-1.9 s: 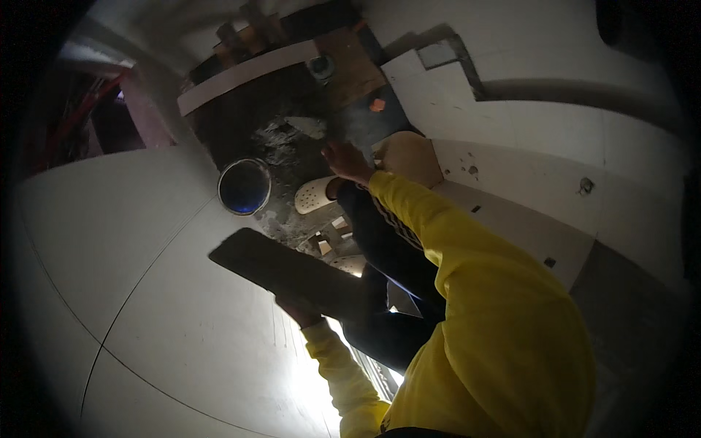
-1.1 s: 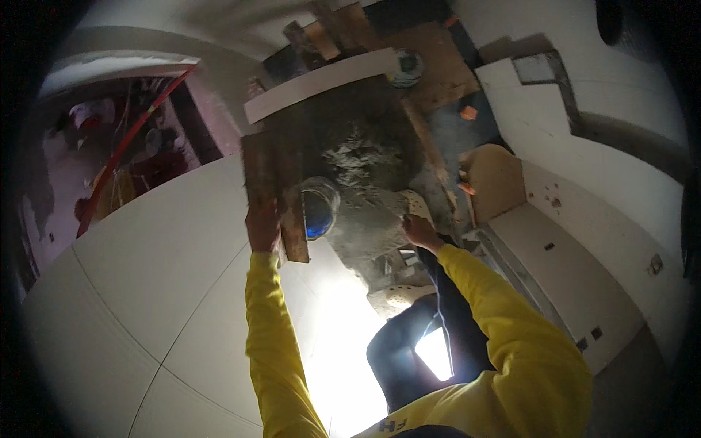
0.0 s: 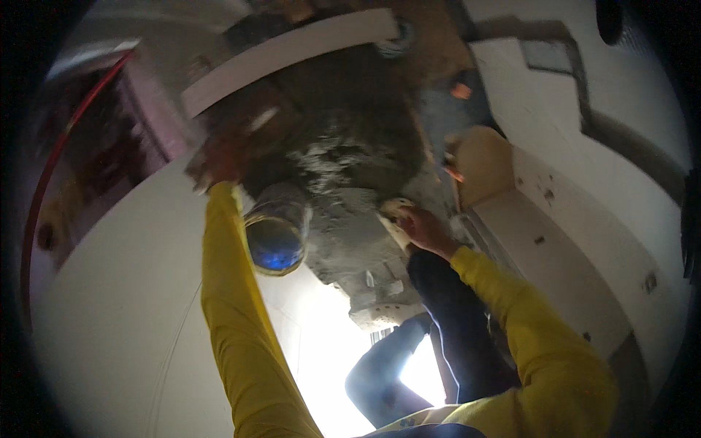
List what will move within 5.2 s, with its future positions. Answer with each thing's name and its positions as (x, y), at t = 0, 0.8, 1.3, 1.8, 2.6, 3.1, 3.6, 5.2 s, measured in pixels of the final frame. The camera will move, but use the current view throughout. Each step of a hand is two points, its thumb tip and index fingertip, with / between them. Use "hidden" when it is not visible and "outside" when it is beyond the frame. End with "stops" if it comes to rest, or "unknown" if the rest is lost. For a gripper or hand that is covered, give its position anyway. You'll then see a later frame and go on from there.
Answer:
long narrow tile strip: (287, 50) (287, 50) (287, 50) (288, 40) (340, 82) (392, 407) outside (381, 261)
left hand: (235, 149)/(231, 139) (353, 373)/(356, 363) (353, 274)/(344, 255) (358, 160)/(353, 143) (328, 122)/(350, 105) outside outside (298, 294)/(305, 284)
right hand: (401, 225)/(399, 212) (469, 345)/(467, 311) (422, 81)/(423, 78) (385, 4)/(385, 14) (478, 151)/(492, 129) (528, 349)/(545, 349) (539, 348)/(539, 312) (470, 219)/(475, 208)

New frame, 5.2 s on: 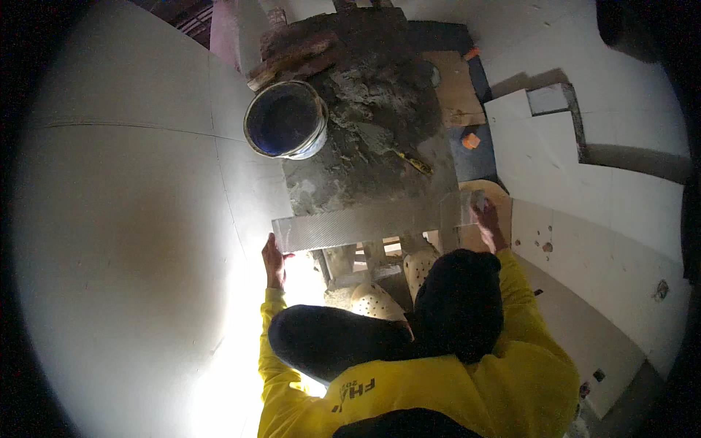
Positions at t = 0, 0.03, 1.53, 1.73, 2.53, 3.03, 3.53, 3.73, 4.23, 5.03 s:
pointed metal trowel with yellow handle: (391, 148) (391, 148) hidden hidden (388, 118) (385, 81) (363, 134) hidden hidden hidden
long narrow tile strip: (379, 221) (381, 220) (363, 200) stops
left hand: (271, 234)/(282, 231) (270, 236)/(279, 234) (276, 202)/(261, 176) (283, 190)/(276, 161) (269, 227)/(256, 214) (288, 247)/(279, 238) (286, 242)/(279, 234) (288, 243)/(281, 236) (285, 256)/(280, 249) (294, 262)/(287, 255)
right hand: (477, 201)/(481, 194) (469, 201)/(473, 195) (283, 125)/(282, 121) (334, 119)/(327, 108) (405, 139)/(405, 130) (414, 96)/(407, 89) (373, 130)/(368, 120) (285, 126)/(274, 118) (277, 130)/(272, 125) (283, 117)/(280, 111)

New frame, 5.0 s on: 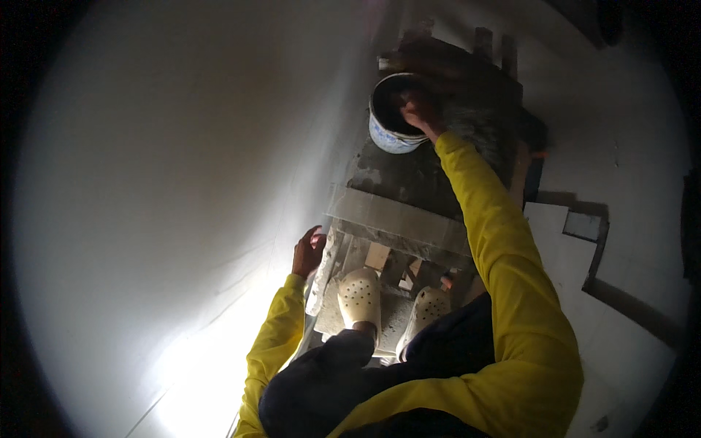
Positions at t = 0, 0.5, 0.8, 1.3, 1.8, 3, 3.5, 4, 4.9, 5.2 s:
yellow sponge: hidden (416, 100) (369, 187) (385, 215) (449, 244) (486, 265) (506, 268) (325, 205) (401, 91) (400, 100)
left hand: (324, 236)/(320, 226) (333, 239)/(329, 229) (324, 257)/(320, 249) (322, 265)/(318, 257) (329, 260)/(327, 250) (334, 240)/(332, 228) (321, 249)/(318, 237) (328, 265)/(324, 253) (343, 236)/(340, 224) (323, 252)/(320, 241)
right hand: (398, 109)/(398, 103) (400, 105)/(402, 86) (368, 188)/(358, 167) (379, 215)/(365, 213) (442, 248)/(436, 237) (486, 273)/(483, 262) (498, 266)/(498, 256) (333, 209)/(327, 200) (422, 120)/(451, 85) (473, 192)/(476, 186)

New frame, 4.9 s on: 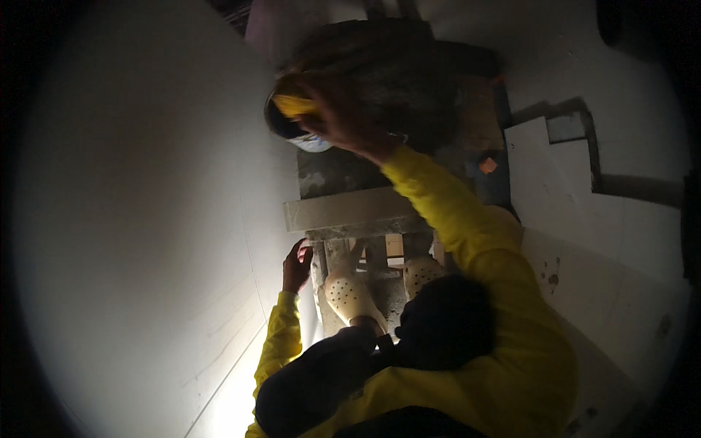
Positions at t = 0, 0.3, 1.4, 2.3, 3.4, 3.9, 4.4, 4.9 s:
pointed metal trowel with yellow handle: (400, 142) (400, 141) (395, 124) (330, 204) (324, 215) (335, 210) (340, 229) (334, 229)
left hand: (311, 249)/(306, 239) (301, 270)/(297, 261) (294, 253)/(291, 247) (288, 223)/(299, 224) (291, 222)/(301, 221) stops
right hand: (298, 124)/(298, 81) (413, 153)/(414, 147) (410, 134)/(414, 135) (357, 226)/(355, 216) (347, 233)/(345, 222) (357, 226)/(366, 224) (355, 246)/(363, 253) (350, 236)/(354, 232)

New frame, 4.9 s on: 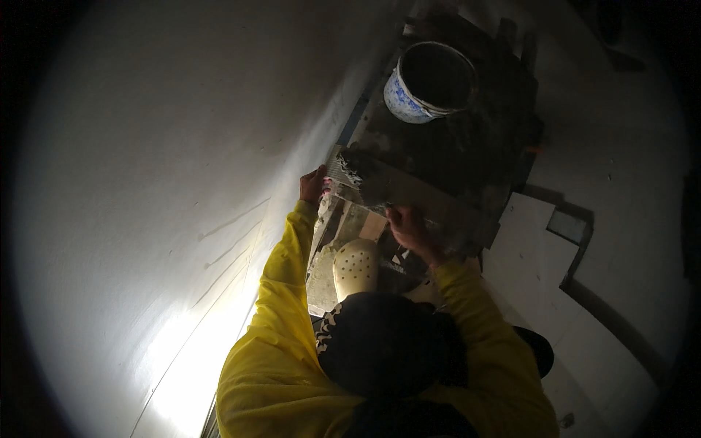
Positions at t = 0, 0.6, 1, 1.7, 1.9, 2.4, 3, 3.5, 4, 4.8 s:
pointed metal trowel with yellow handle: (370, 197) (371, 190) (363, 178) (388, 192) (385, 187) (393, 205) (417, 216) (498, 151) (503, 147) (455, 133)
left hand: (323, 167)/(327, 169) (319, 167)/(324, 168) (320, 167)/(325, 169) (319, 171)/(326, 177) (320, 172)/(327, 177) (318, 172)/(325, 177) (320, 170)/(326, 174) (318, 173)/(321, 178) stops
right hand: (387, 213)/(390, 210) (377, 211)/(383, 209) (373, 205)/(379, 196) (410, 216)/(408, 197) (406, 218)/(408, 202) (419, 214)/(421, 221) (441, 221)/(440, 229) (505, 183)/(507, 177) (507, 177)/(510, 167) (454, 156)/(453, 163)

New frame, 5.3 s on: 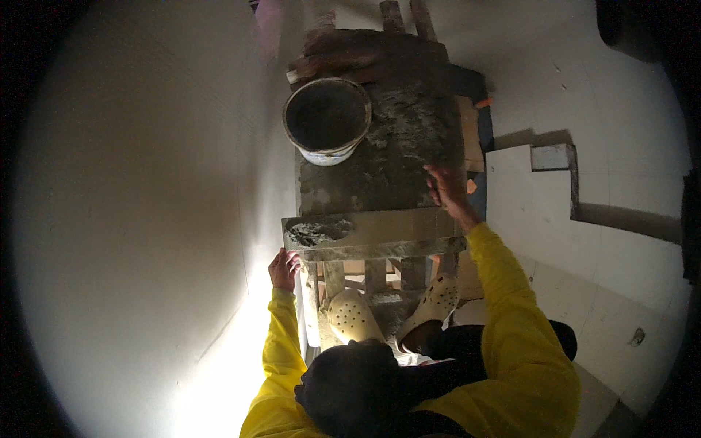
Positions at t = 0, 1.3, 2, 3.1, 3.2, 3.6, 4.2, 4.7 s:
pointed metal trowel with yellow handle: (414, 153) (376, 252) (410, 243) (406, 238) (418, 236) (413, 139) (404, 162) (389, 143)
right hand: (431, 169)/(426, 171) (401, 254)/(413, 258) (434, 239)/(440, 242) (433, 241)/(438, 240) (441, 241)/(446, 240) (435, 163)/(436, 158) (418, 171)/(422, 174) (401, 157)/(403, 167)

